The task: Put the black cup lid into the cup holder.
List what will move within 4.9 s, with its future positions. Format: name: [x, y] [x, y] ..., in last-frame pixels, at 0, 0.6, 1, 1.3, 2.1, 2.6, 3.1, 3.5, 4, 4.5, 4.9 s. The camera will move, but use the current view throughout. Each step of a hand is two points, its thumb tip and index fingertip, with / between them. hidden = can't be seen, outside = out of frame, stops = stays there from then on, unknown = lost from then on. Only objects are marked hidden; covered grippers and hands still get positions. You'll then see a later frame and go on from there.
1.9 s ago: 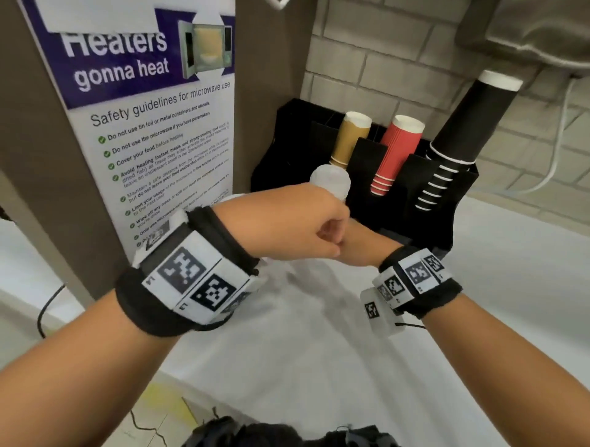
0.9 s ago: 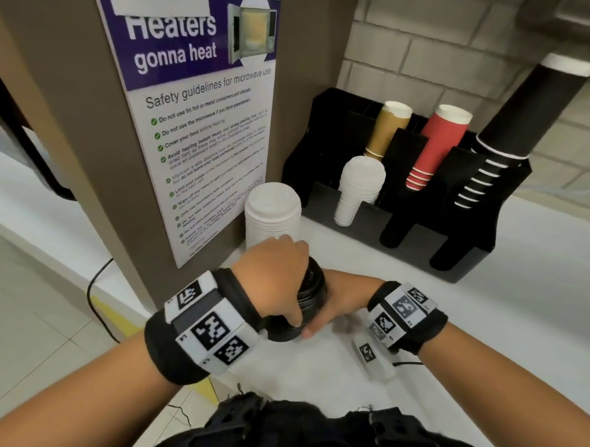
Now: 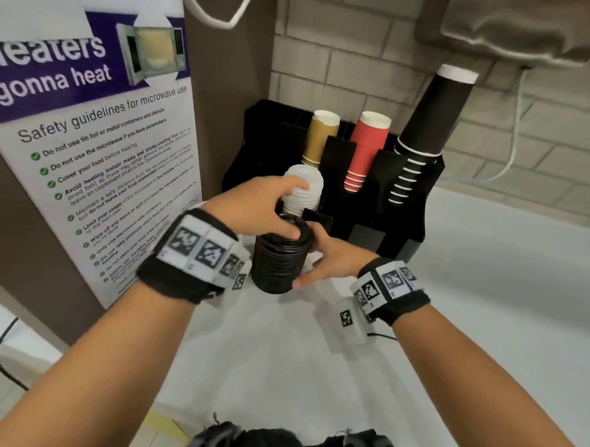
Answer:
stack of black cup lids: [279, 258] [270, 257] [274, 246] stops
small bunch of black lids: hidden hidden [289, 202] [298, 207] [317, 223] [315, 223] [330, 201] [343, 194] hidden hidden hidden
left hand: [299, 236]/[312, 186] [250, 213]/[255, 208] [298, 240]/[264, 167] [318, 242]/[296, 175] [332, 267]/[319, 185] [344, 274]/[319, 181] [337, 262]/[309, 169] [294, 224]/[284, 183] [293, 224]/[287, 189] [288, 223]/[285, 195] [276, 216]/[272, 191]
right hand: [293, 284]/[296, 225] [271, 260]/[257, 217] [280, 220]/[274, 171] [298, 219]/[292, 177] [317, 240]/[316, 187] [321, 238]/[322, 190] [326, 222]/[334, 176] [337, 214]/[344, 177] [335, 242]/[334, 214] [336, 249]/[332, 224] [342, 210]/[336, 204]

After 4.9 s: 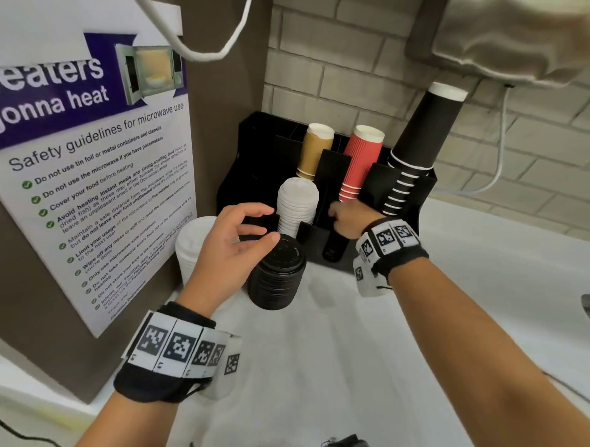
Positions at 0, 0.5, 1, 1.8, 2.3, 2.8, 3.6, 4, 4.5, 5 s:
small bunch of black lids: hidden hidden [294, 218] [327, 203] [335, 229] hidden hidden hidden hidden hidden
small bunch of black lids: hidden hidden hidden hidden hidden hidden hidden [288, 230] [306, 236] [307, 238]
left hand: [276, 234]/[273, 210] [266, 229]/[265, 205] [305, 261]/[276, 192] [311, 250]/[291, 194] [280, 234]/[278, 210] [274, 231]/[271, 209] [266, 229]/[265, 209] [276, 237]/[261, 200] [319, 269]/[297, 202] [321, 270]/[299, 202]
right hand: [338, 223]/[331, 216] [269, 286]/[260, 230] [288, 236]/[288, 190] [320, 220]/[326, 178] [335, 247]/[331, 208] [333, 262]/[329, 227] [267, 292]/[256, 237] [276, 255]/[275, 209] [308, 249]/[300, 209] [306, 255]/[305, 214]

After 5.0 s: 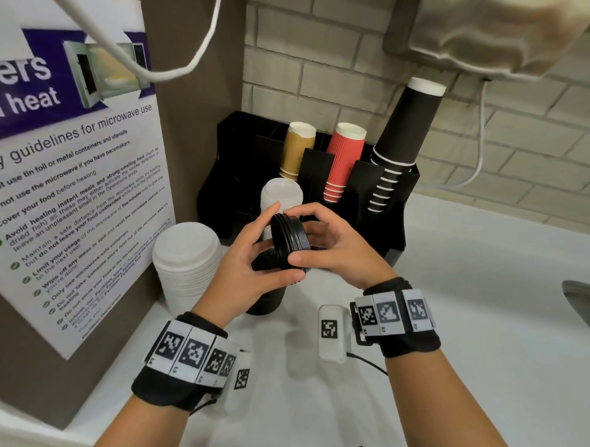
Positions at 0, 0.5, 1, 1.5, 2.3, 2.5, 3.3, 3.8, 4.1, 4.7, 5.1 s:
small bunch of black lids: [289, 241] [333, 202] [318, 229] hidden hidden hidden hidden hidden hidden hidden hidden
small bunch of black lids: hidden hidden hidden hidden hidden [277, 236] [299, 254] [333, 197] [324, 217] [319, 233] [320, 233]
left hand: [305, 274]/[280, 204] [260, 246]/[260, 222] [249, 248]/[250, 226] [246, 247]/[248, 227] [250, 248]/[250, 227] [281, 265]/[251, 203] [306, 291]/[286, 210] [277, 258]/[267, 209] [259, 246]/[255, 219] [258, 246]/[257, 221] [251, 243]/[249, 219]
right hand: [289, 259]/[286, 216] [321, 214]/[330, 182] [320, 252]/[316, 217] [322, 260]/[322, 234] [253, 288]/[246, 238] [265, 255]/[268, 205] [296, 270]/[297, 220] [318, 207]/[336, 175] [322, 239]/[319, 202] [318, 253]/[317, 218] [319, 228]/[313, 201]

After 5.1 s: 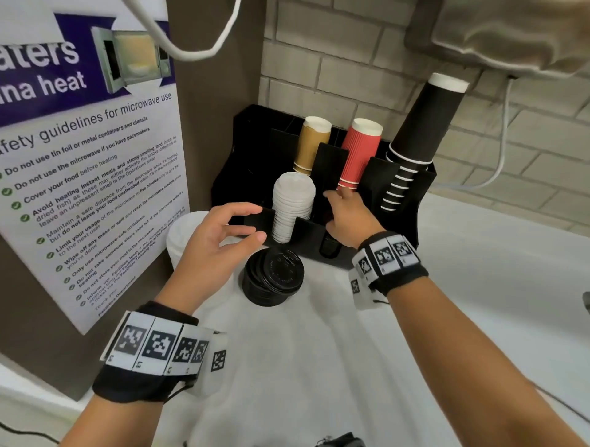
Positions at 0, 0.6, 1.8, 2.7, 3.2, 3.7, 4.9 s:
small bunch of black lids: hidden [261, 267] [311, 250] [334, 207] [334, 211] hidden [337, 218]
left hand: [263, 233]/[261, 209] [263, 237]/[263, 211] [319, 289]/[304, 216] [302, 265]/[288, 206] [279, 247]/[276, 218] [279, 245]/[276, 217] [265, 239]/[266, 216]
right hand: [330, 223]/[326, 196] [266, 292]/[250, 246] [318, 259]/[314, 215] [321, 229]/[332, 181] [339, 233]/[326, 198] [331, 243]/[334, 206] [260, 277]/[263, 232]

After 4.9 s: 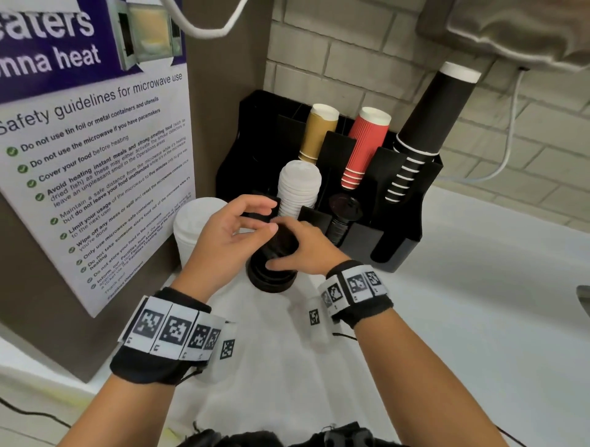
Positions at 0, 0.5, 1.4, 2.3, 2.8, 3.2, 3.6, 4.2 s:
small bunch of black lids: [279, 245] [315, 235] [348, 191] [349, 198] stops
small bunch of black lids: hidden hidden hidden hidden hidden [292, 232] [320, 239] [320, 240]
left hand: [275, 226]/[276, 203] [318, 270]/[304, 195] [282, 235]/[281, 205] [281, 233]/[280, 207] [278, 231]/[278, 206] [296, 253]/[284, 201] [326, 283]/[316, 208] [328, 281]/[317, 206]
right hand: [266, 265]/[268, 220] [311, 244]/[307, 206] [344, 213]/[343, 177] [334, 233]/[344, 194] [256, 298]/[252, 245] [276, 257]/[281, 213] [306, 254]/[314, 210] [318, 254]/[322, 210]

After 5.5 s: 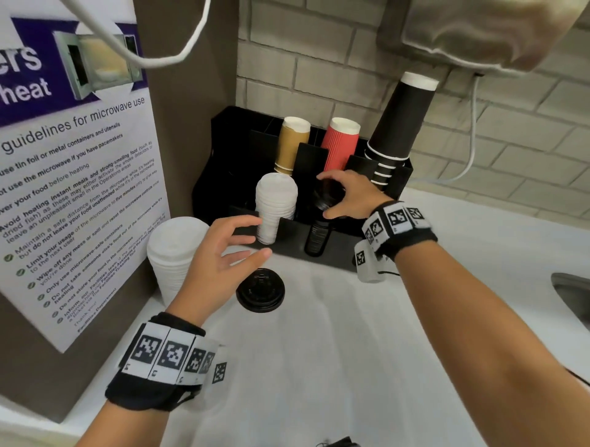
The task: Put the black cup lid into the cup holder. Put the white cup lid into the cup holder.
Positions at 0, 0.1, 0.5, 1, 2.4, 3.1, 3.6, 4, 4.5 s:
stack of black cup lids: [261, 290] [261, 290] [261, 290] [261, 290] [324, 201] [318, 207] [325, 205] stops
stack of large white cup lids: [174, 253] [174, 253] [174, 253] [174, 253] [174, 253] [174, 253] [200, 271] [216, 262] [319, 260]
small bunch of black lids: [327, 195] [324, 196] [316, 215] hidden hidden hidden hidden hidden hidden
left hand: [272, 254]/[262, 222] [272, 254]/[262, 223] [265, 254]/[262, 225] [266, 250]/[263, 225] [260, 254]/[262, 237] [277, 248]/[281, 228] [225, 256]/[211, 222] [245, 260]/[243, 234] [330, 268]/[339, 245]
right hand: [326, 216]/[318, 179] [325, 218]/[315, 181] [317, 239]/[313, 191] [316, 237]/[322, 194] [317, 210]/[318, 181] [311, 219]/[317, 195] [258, 252]/[258, 230] [235, 296]/[240, 254] [292, 289]/[309, 242]

